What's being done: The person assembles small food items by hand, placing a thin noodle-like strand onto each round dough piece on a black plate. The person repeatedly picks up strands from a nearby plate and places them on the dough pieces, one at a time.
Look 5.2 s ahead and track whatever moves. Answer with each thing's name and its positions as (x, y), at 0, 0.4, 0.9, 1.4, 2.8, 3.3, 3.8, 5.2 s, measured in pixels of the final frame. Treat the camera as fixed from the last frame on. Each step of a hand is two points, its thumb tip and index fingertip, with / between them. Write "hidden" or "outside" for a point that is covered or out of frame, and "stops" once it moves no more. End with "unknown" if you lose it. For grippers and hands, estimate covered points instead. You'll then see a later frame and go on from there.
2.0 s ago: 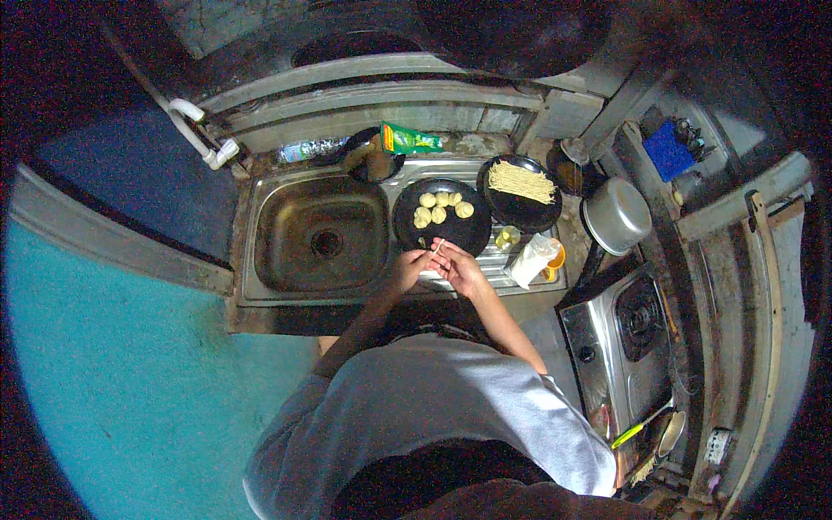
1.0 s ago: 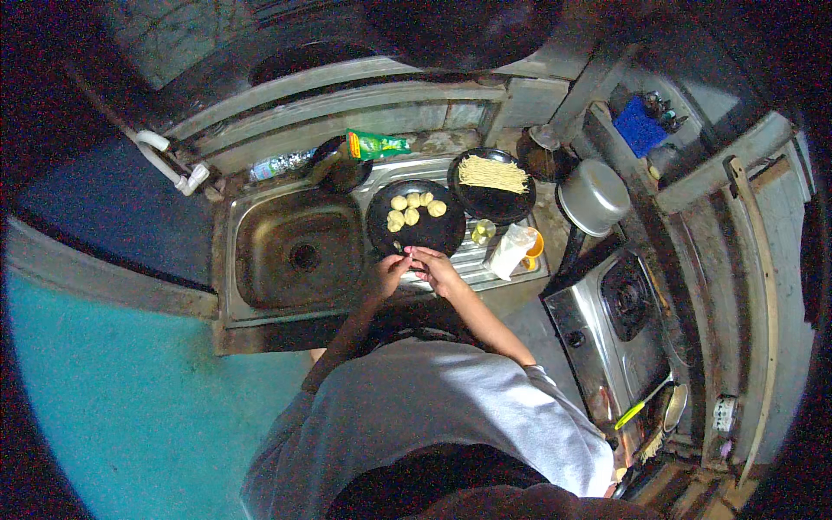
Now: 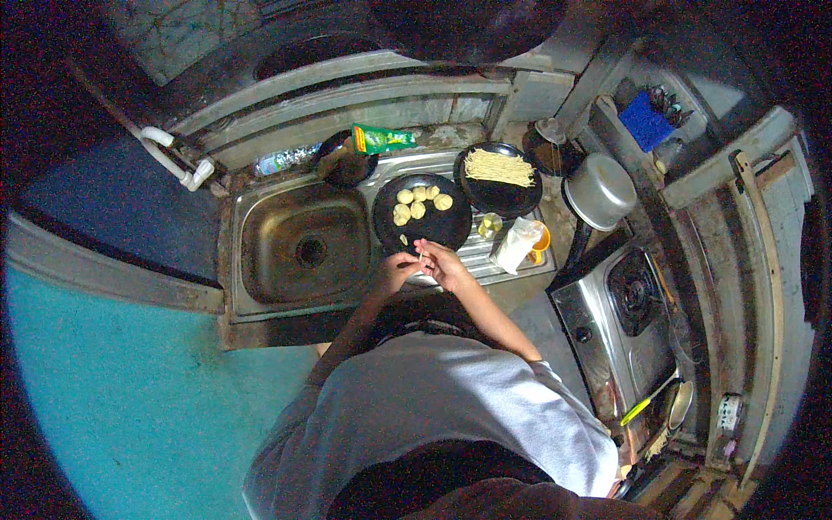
left hand: (419, 264)/(419, 262) (408, 249)/(415, 252) (411, 257)/(399, 244) (416, 260)/(402, 244) (416, 263)/(403, 248) (417, 262)/(410, 253) (410, 255)/(405, 246) (418, 257)/(409, 245)

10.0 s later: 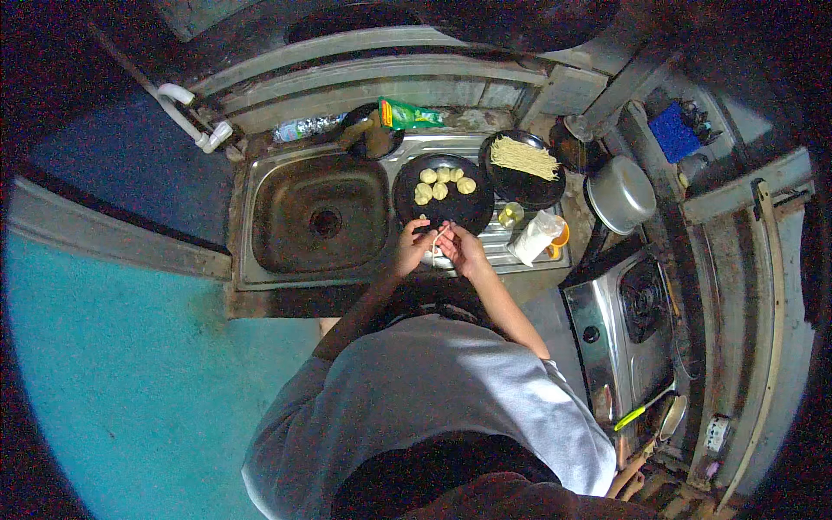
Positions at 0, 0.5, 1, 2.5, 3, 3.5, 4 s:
left hand: (433, 234)/(427, 221) (418, 222)/(417, 213) (431, 235)/(428, 225) (433, 237)/(442, 222) (436, 243)/(435, 223) (431, 237)/(436, 231) (435, 237)/(433, 239)
right hand: (455, 222)/(445, 226) (438, 237)/(433, 237) (444, 236)/(441, 228) (445, 229)/(442, 223) (446, 232)/(449, 222) (455, 226)/(454, 221) (444, 229)/(445, 221)

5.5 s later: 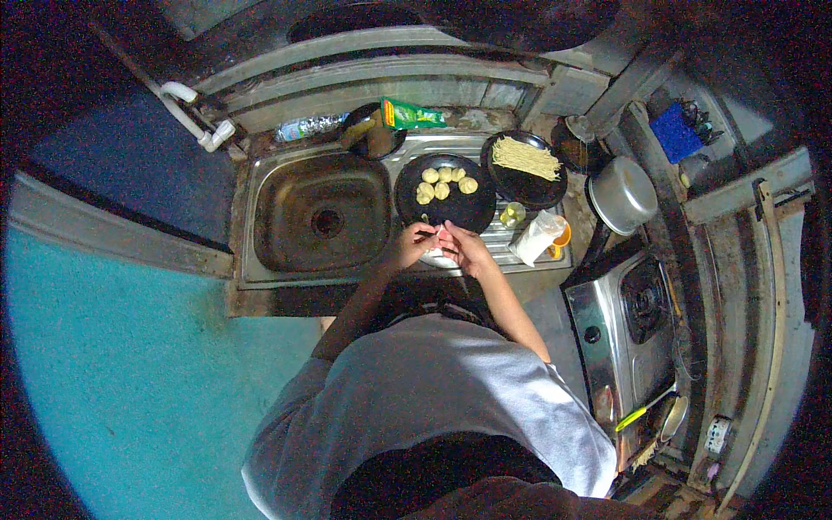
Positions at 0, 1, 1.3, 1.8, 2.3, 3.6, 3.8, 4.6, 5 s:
thin noodle-like dough strand: (438, 238) (437, 234) (445, 228) (446, 231) (431, 227) (522, 157) (525, 143) hidden hidden
left hand: (433, 240)/(433, 230) (433, 239)/(435, 228) (437, 245)/(433, 229) (437, 242)/(436, 236) (419, 221)/(422, 213) (409, 229)/(410, 229) (404, 229)/(404, 228) (409, 234)/(407, 231) (430, 229)/(423, 219)
right hand: (447, 226)/(441, 229) (450, 228)/(449, 221) (442, 237)/(448, 219) (462, 219)/(456, 220) (446, 221)/(436, 236) (527, 151)/(528, 147) (525, 134)/(529, 132) (487, 201)/(476, 178) (449, 231)/(439, 210)

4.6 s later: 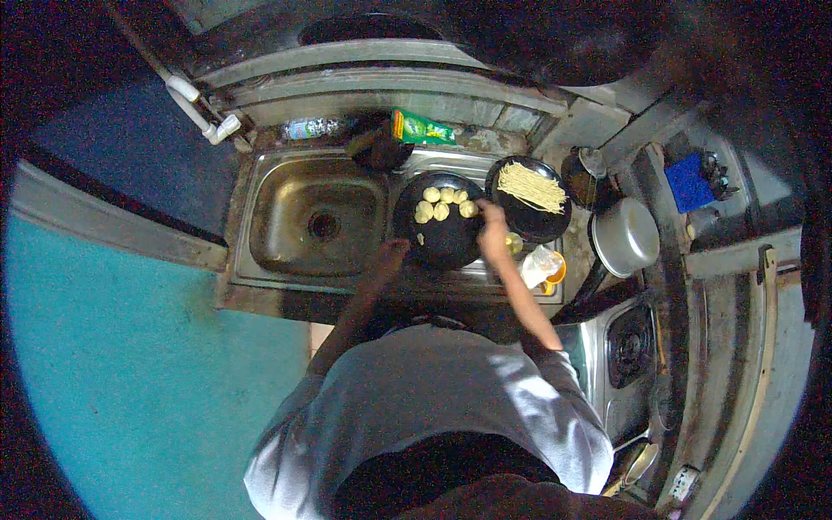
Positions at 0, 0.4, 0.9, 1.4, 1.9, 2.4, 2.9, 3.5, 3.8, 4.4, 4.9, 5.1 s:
small dough piece: (420, 239) (424, 238) (425, 242) (429, 245) (431, 250) (425, 241) (426, 241) (429, 251) (430, 252) (433, 249) (430, 256) (430, 258)
left hand: (406, 249)/(405, 246) (428, 247)/(422, 236) (428, 243)/(428, 233) (429, 241)/(423, 227) (429, 246)/(431, 248) (419, 233)/(425, 230) (425, 239)/(429, 237) (428, 244)/(433, 243) (426, 247)/(429, 245) stops
right hand: (489, 228)/(481, 203) (447, 252)/(439, 230) (445, 251)/(442, 249) (430, 253)/(437, 235) (433, 251)/(436, 247) (434, 252)/(436, 237) (435, 255)/(435, 242) (434, 257)/(436, 249) (433, 254)/(437, 247) (436, 253)/(441, 242) (434, 254)/(434, 251) (434, 256)/(436, 252)

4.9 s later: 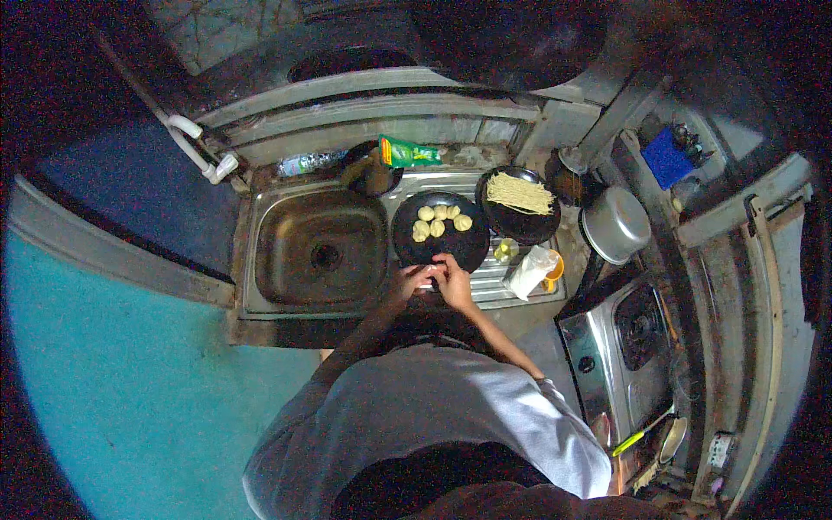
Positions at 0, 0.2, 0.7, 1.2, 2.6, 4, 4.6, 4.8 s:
left hand: (423, 268)/(429, 270) (424, 270)/(431, 269) (428, 270)/(431, 275) (429, 259)/(437, 261) (431, 273)/(439, 284) (441, 286)/(443, 284) (432, 286)/(429, 278) (433, 287)/(427, 275)
right hand: (435, 269)/(434, 266) (435, 271)/(437, 267) (434, 274)/(436, 272) (437, 265)/(434, 252) (445, 268)/(438, 266) (454, 272)/(448, 271) (449, 275)/(438, 279) (438, 282)/(431, 286)

